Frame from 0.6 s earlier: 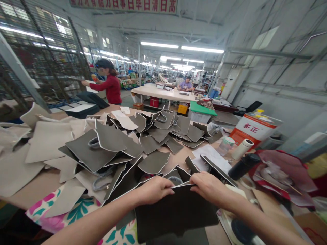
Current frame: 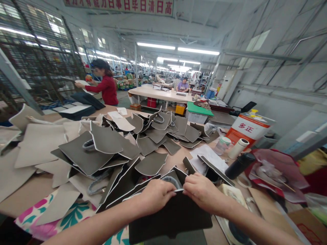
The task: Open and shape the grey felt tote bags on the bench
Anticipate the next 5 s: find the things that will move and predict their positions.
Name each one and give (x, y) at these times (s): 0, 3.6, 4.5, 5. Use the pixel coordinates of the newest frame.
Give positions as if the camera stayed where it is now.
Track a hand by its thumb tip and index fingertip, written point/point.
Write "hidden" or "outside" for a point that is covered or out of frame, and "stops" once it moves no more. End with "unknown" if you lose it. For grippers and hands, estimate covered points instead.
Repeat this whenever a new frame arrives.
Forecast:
grey felt tote bag: (170, 212) (193, 143) (209, 169) (209, 169)
grey felt tote bag: hidden hidden (169, 190) (167, 197)
left hand: (174, 194)/(175, 197) (176, 153)/(177, 152) (153, 189)/(157, 188) (148, 189)/(152, 193)
right hand: (183, 191)/(187, 195) (203, 123)/(201, 121) (183, 176)/(185, 171) (196, 177)/(203, 166)

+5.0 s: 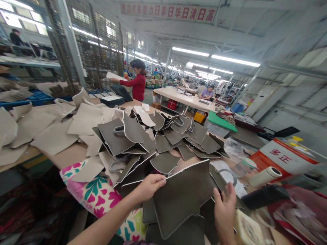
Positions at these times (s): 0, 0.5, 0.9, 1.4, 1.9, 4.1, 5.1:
grey felt tote bag: (183, 196) (172, 209) (167, 225) (165, 225) (173, 212) (229, 183) (229, 183)
grey felt tote bag: (185, 152) (185, 152) (185, 152) (185, 152) (185, 152) (185, 148) (181, 192)
left hand: (167, 182)/(169, 188) (169, 183)/(168, 189) (181, 199)/(175, 202) (181, 197)/(176, 203) (172, 193)/(167, 197) unknown
right hand: (214, 188)/(223, 180) (190, 188)/(191, 193) (184, 198)/(184, 204) (193, 202)/(192, 209) (204, 203)/(204, 208) (194, 150)/(192, 150) (200, 178)/(201, 184)

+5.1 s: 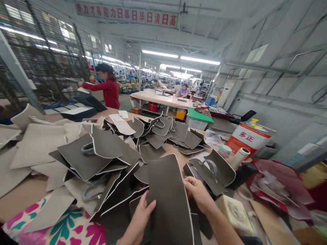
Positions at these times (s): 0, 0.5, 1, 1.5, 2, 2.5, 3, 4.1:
grey felt tote bag: (169, 201) (166, 218) (166, 218) (167, 212) (167, 209) (165, 202) (175, 214) (167, 224)
left hand: (153, 198)/(150, 189) (167, 202)/(165, 205) (160, 203)/(161, 205) (163, 199)/(163, 199) (159, 202)/(159, 201) (162, 196)/(161, 197) (157, 197)/(160, 191) (163, 205)/(164, 209)
right hand: (182, 181)/(184, 187) (169, 200)/(170, 205) (172, 199)/(174, 202) (169, 204)/(166, 203) (183, 193)/(183, 199) (168, 201)/(163, 195) (178, 200)/(179, 204) (175, 198)/(177, 201)

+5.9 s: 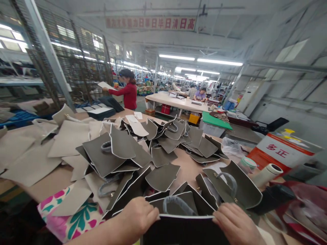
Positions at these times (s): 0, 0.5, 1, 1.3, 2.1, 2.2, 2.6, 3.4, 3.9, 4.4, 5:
grey felt tote bag: (181, 228) (218, 197) stops
grey felt tote bag: (163, 157) (163, 157) (167, 155) (165, 162) (174, 236) (175, 236) (173, 244) (177, 244) (177, 242) outside (176, 237)
left hand: (158, 216)/(153, 222) (159, 159)/(158, 156) (161, 150)/(160, 151) (162, 149)/(164, 149) (155, 189)/(158, 182) (164, 200)/(168, 196) (176, 222)/(175, 219) (172, 237)/(168, 238) (177, 240)/(174, 234) outside (180, 232)/(178, 229)

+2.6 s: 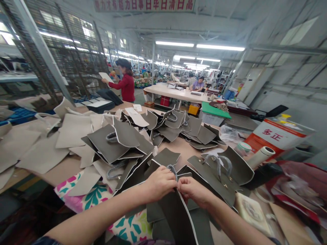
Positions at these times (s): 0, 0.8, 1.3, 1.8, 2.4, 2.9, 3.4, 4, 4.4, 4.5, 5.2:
grey felt tote bag: (174, 208) (176, 209) (177, 208) (182, 210) (175, 203) (180, 198) (180, 205) (179, 210) (173, 209) (174, 211) (175, 201)
left hand: (175, 189)/(175, 188) (172, 200)/(170, 201) (177, 204)/(174, 200) (187, 221)/(184, 220) (179, 197)/(178, 196) (162, 187)/(161, 189) (170, 191)/(167, 192) (181, 192)/(174, 194) (178, 191)/(172, 194) (178, 191)/(173, 195) (178, 204)/(179, 203)
right hand: (179, 191)/(180, 190) (180, 186)/(179, 189) (184, 194)/(184, 200) (177, 194)/(173, 193) (185, 201)/(183, 193) (197, 184)/(200, 186) (195, 185)/(198, 186) (191, 194)/(192, 190) (195, 195)/(192, 187) (193, 195)/(193, 190) (189, 199)/(191, 203)

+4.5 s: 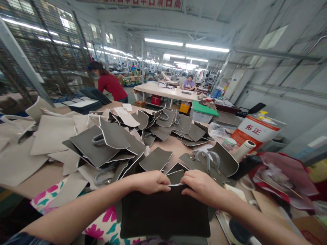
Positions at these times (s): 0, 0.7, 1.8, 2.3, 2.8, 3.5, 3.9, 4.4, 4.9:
grey felt tote bag: (166, 210) (166, 200) (158, 160) (158, 155) stops
grey felt tote bag: (160, 133) (160, 133) (160, 133) (161, 130) (169, 131) (167, 177) (170, 184) (164, 201) (163, 207)
left hand: (169, 190)/(164, 194) (169, 203)/(170, 201) (152, 168)/(151, 168) unknown
right hand: (183, 192)/(184, 187) (180, 196)/(182, 199) (174, 160)/(173, 162) (165, 129)/(165, 130) (177, 139)/(175, 141) (180, 161)/(179, 167) (178, 171)/(181, 175) (169, 189)/(172, 192) (170, 195)/(170, 198)

